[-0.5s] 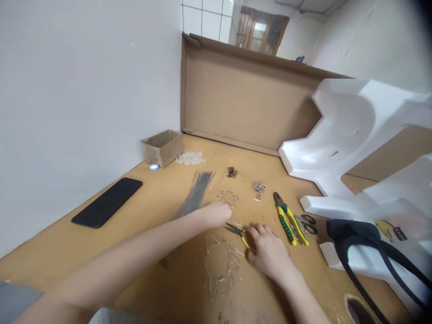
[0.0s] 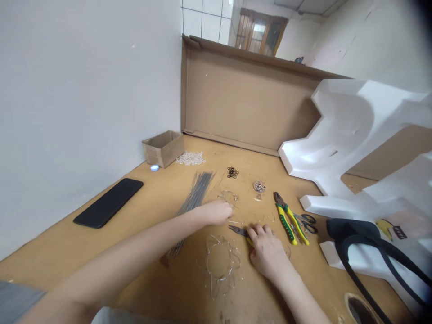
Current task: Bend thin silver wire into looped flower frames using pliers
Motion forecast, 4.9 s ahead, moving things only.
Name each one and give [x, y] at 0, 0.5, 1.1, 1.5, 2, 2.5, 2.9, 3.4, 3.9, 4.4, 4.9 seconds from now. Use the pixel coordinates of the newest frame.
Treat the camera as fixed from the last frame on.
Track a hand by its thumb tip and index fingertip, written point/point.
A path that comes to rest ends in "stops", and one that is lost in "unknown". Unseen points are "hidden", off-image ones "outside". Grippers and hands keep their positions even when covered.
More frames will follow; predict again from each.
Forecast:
yellow-handled needle-nose pliers: [246, 235] [255, 222] [256, 218] [252, 219] [250, 220] [251, 223] [258, 222] [241, 216] [264, 230] stops
single thin silver wire: hidden [229, 215] [220, 208] [213, 210] [220, 201] [236, 225] [234, 222] [234, 224] [227, 214] [227, 212] [226, 203]
left hand: [226, 217]/[228, 219] [225, 215]/[230, 214] [225, 213]/[228, 204] [218, 205]/[216, 207] [216, 205]/[218, 207] [229, 220]/[232, 224] [228, 223]/[225, 227] [228, 226]/[225, 229] [216, 215]/[217, 216] [224, 213]/[217, 217] [219, 200]/[210, 209]
right hand: [259, 250]/[247, 231] [263, 234]/[253, 219] [265, 222]/[244, 214] [256, 222]/[244, 216] [253, 221]/[243, 218] [247, 228]/[245, 229] [252, 224]/[255, 227] [240, 225]/[237, 222] [232, 216]/[235, 220] stops

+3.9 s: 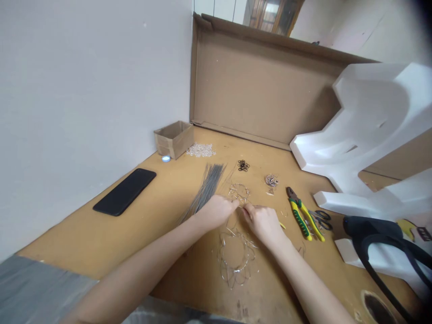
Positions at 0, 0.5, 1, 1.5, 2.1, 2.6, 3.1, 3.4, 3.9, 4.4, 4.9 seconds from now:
single thin silver wire: [241, 207] [241, 206] [240, 197] [243, 206] [243, 203] [244, 208] [245, 210] [244, 207] stops
left hand: [231, 208]/[231, 209] [238, 206]/[231, 210] [235, 193]/[224, 201] [238, 206]/[236, 212] [237, 202]/[241, 205] [242, 210]/[240, 211] [243, 208]/[242, 212] [243, 206]/[240, 211] [245, 203]/[242, 206] stops
right hand: [246, 209]/[248, 214] [246, 209]/[248, 213] [249, 208]/[250, 211] [248, 209]/[249, 212] [250, 207]/[242, 205] [251, 210]/[246, 215] [250, 212]/[246, 213] [247, 210]/[246, 211] [250, 207]/[250, 208] [247, 209]/[246, 210] [247, 208]/[246, 211]

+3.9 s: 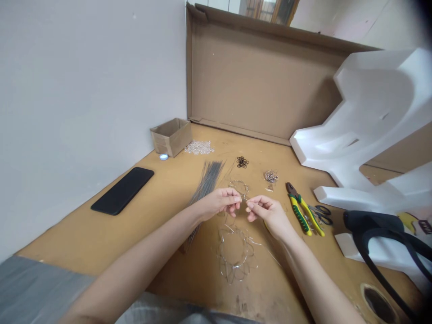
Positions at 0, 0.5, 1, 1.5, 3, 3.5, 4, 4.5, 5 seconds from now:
yellow-handled needle-nose pliers: hidden hidden hidden [264, 215] [263, 220] [263, 220] [264, 222] [274, 224] [274, 215]
single thin silver wire: [244, 201] [243, 203] [243, 202] [241, 197] [238, 209] [237, 210] [238, 213] [248, 214] [242, 206]
left hand: [243, 200]/[240, 203] [243, 203]/[240, 206] [243, 202]/[240, 205] [240, 196]/[237, 198] [242, 206]/[237, 207] [242, 206]/[237, 207] [243, 212]/[238, 212] [246, 213]/[245, 219] [243, 203]/[239, 206]
right hand: [248, 204]/[248, 205] [246, 205]/[245, 206] [245, 204]/[245, 208] [266, 227]/[263, 209] [264, 228]/[263, 234] [264, 229]/[268, 236] [265, 229]/[273, 239] [272, 220]/[277, 238] [275, 224]/[277, 228]

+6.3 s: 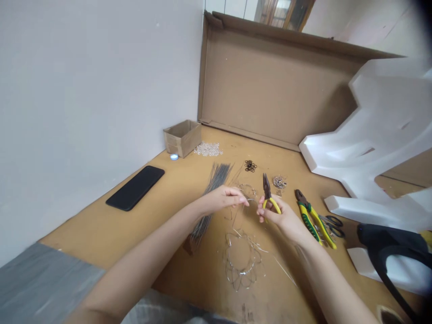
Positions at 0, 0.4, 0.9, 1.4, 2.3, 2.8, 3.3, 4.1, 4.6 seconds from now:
yellow-handled needle-nose pliers: [268, 198] [269, 196] [264, 216] [262, 217] [263, 219] [263, 219] [263, 219] [267, 217] [269, 221]
single thin silver wire: [252, 201] [250, 198] [243, 202] [244, 203] [244, 205] [243, 205] [243, 205] [248, 202] [252, 203]
left hand: [247, 202]/[248, 207] [245, 200]/[241, 202] [246, 197]/[241, 200] [248, 200]/[243, 203] [247, 202]/[243, 204] [246, 202]/[242, 204] [245, 202]/[241, 204] [249, 199]/[247, 203] [248, 203]/[250, 205]
right hand: [259, 210]/[260, 204] [264, 205]/[261, 202] [263, 223]/[267, 231] [263, 223]/[268, 232] [264, 223]/[269, 233] [264, 224]/[266, 232] [265, 225]/[265, 230] [267, 219]/[270, 232] [270, 214]/[265, 230]

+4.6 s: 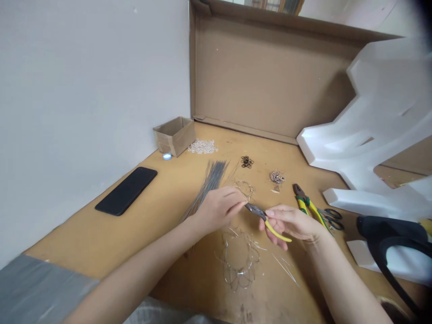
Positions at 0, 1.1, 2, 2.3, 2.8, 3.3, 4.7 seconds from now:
yellow-handled needle-nose pliers: [266, 220] [264, 221] [264, 220] [264, 219] [264, 220] [263, 221] [263, 199]
single thin silver wire: [247, 202] [241, 215] [241, 214] [241, 214] [241, 213] [241, 214] [248, 212]
left hand: [243, 202]/[245, 204] [244, 208]/[241, 213] [245, 208]/[243, 212] [244, 208]/[242, 212] [243, 209]/[240, 211] [244, 210]/[241, 213] [243, 217]/[237, 218]
right hand: [267, 213]/[262, 230] [269, 228]/[262, 227] [267, 226]/[260, 226] [266, 225]/[263, 229] [266, 225]/[264, 231] [264, 225]/[270, 235] [259, 212]/[258, 206]

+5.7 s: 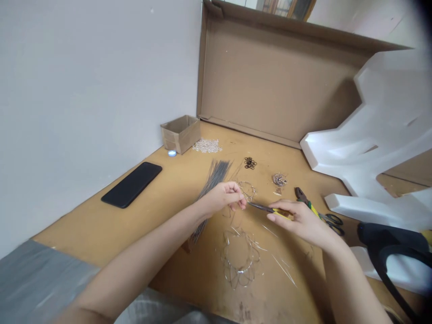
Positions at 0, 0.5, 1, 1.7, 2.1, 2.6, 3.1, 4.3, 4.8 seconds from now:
yellow-handled needle-nose pliers: [271, 210] [269, 215] [269, 217] [269, 218] [274, 215] [270, 221] stops
single thin silver wire: [246, 201] [244, 205] [244, 206] [244, 207] [248, 199] [253, 209] [252, 207] [240, 221] [237, 227]
left hand: [247, 197]/[241, 198] [245, 200]/[242, 200] [247, 202]/[243, 201] [248, 202]/[243, 202] [249, 197]/[245, 198] [255, 211]/[250, 210] [252, 205]/[250, 203] [235, 217]/[230, 225] [230, 230]/[234, 229]
right hand: [270, 217]/[266, 212] [269, 220]/[267, 213] [269, 220]/[266, 215] [269, 221]/[266, 219] [275, 218]/[272, 210] [258, 211]/[254, 199] [256, 213]/[252, 212] [251, 229]/[246, 232] [245, 232]/[238, 233]

